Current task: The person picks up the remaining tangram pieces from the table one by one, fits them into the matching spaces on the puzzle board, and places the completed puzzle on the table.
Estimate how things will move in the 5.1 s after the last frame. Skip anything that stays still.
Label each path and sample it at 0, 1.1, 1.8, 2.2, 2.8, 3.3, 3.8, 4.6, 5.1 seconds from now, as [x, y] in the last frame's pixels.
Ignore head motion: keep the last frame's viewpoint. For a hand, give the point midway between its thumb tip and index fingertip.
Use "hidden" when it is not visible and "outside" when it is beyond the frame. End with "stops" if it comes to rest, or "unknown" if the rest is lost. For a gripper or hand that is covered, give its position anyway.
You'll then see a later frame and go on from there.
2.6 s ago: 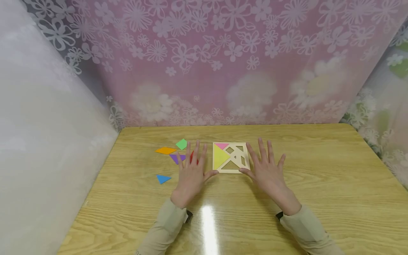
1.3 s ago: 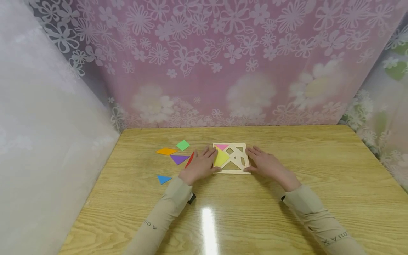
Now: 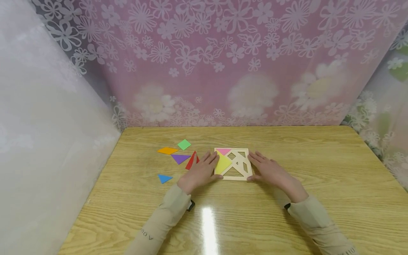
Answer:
wooden tangram puzzle board: [233, 164] [234, 170] stops
large red triangle piece: [193, 161] [193, 161] [193, 161] [193, 161] [193, 161] [193, 161] [199, 163] [200, 163] [202, 164]
left hand: [225, 166] [226, 173] [226, 175] unknown

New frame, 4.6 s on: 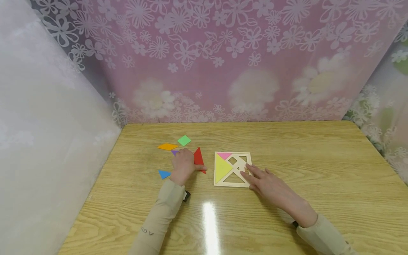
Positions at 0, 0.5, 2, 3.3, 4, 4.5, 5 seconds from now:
large red triangle piece: [198, 160] [201, 161] [217, 165] [233, 178] stops
left hand: [201, 167] [203, 162] [221, 158] [238, 170] [239, 173] [234, 173] [233, 173]

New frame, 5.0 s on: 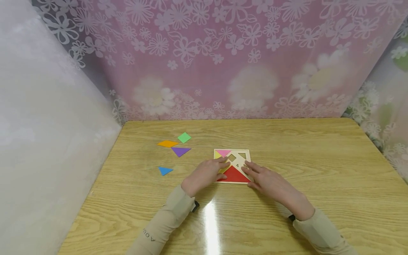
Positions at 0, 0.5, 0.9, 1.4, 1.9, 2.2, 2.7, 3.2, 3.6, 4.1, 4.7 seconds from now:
orange parallelogram piece: [168, 144] [168, 144] [168, 144] [169, 143] [171, 143] [169, 143] [169, 139] [201, 144] [223, 156] [242, 160] [245, 158]
left hand: [233, 170] [224, 158] [187, 139] [174, 144] [173, 145] [173, 146] [175, 140] [207, 145] [227, 155] [246, 158] [249, 151]
right hand: [249, 176] [246, 177] [247, 176] [248, 176] [247, 176] [245, 178] [243, 178] [244, 177] [251, 182] [251, 189] [250, 189]

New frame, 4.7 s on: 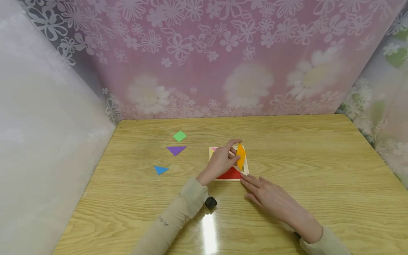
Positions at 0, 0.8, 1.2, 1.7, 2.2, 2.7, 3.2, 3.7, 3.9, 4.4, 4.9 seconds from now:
orange parallelogram piece: [241, 156] [241, 165] stops
left hand: [245, 149] [243, 159] [244, 163] [244, 163] [244, 162] [228, 151] [197, 135] [184, 133] [184, 134] [185, 136] [185, 133]

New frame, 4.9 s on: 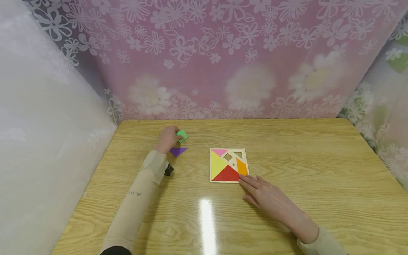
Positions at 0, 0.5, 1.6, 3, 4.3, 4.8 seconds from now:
green square piece: [182, 135] [183, 134] [200, 142] [226, 153] [229, 156] [230, 158]
left hand: [186, 134] [191, 131] [205, 138] [231, 148] [235, 158] [233, 153]

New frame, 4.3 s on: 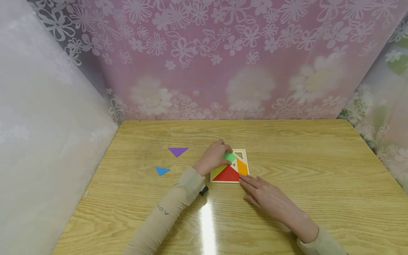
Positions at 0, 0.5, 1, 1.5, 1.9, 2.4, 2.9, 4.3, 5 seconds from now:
small blue triangle piece: [162, 171] [162, 171] [162, 171] [162, 171] [162, 171] [162, 172] [162, 171] [179, 166] [199, 162]
left hand: [236, 158] [234, 153] [221, 148] [184, 150] [169, 168] [167, 172] [168, 173] [185, 163] [207, 159]

